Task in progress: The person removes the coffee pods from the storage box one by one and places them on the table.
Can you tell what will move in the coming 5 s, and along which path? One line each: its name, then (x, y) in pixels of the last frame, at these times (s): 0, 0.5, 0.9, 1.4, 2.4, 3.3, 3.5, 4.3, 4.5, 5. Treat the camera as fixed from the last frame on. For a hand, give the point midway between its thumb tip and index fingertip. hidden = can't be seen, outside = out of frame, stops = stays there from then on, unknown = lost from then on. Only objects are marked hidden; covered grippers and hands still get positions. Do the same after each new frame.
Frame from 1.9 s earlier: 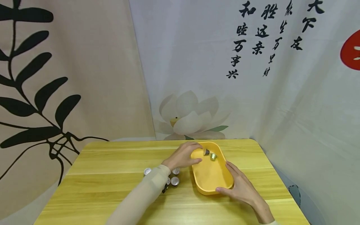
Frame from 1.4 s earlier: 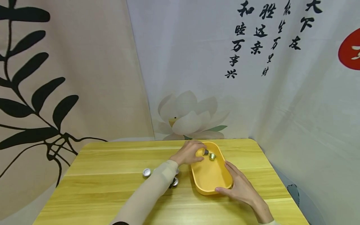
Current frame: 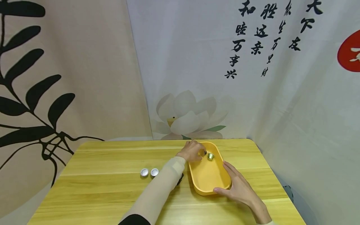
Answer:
dark coffee pod: (204, 153) (203, 155) (203, 153) (203, 150) (195, 147) (176, 152) (170, 153) (153, 171) (152, 176) (153, 182)
left hand: (201, 155) (200, 156) (200, 155) (200, 152) (193, 149) (175, 153) (169, 154) (152, 172) (152, 176) (152, 183)

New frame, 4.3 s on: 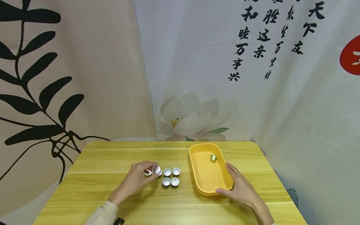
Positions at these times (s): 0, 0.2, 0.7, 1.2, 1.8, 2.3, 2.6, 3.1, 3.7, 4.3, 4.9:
dark coffee pod: (156, 170) (156, 175) (156, 181) stops
left hand: (156, 171) (155, 175) (156, 182) (156, 184) (156, 183) (156, 183) (153, 181) (164, 171) (183, 162) (199, 157) (209, 155)

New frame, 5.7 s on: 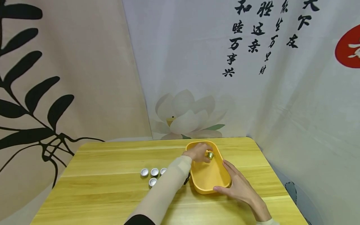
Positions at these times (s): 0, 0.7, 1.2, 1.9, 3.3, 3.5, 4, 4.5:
green coffee pod: (210, 156) (209, 159) (208, 160) (207, 155) (191, 154) (187, 156) (177, 160) (163, 165)
left hand: (209, 156) (206, 162) (205, 162) (207, 157) (192, 156) (189, 157) (178, 162) (165, 167)

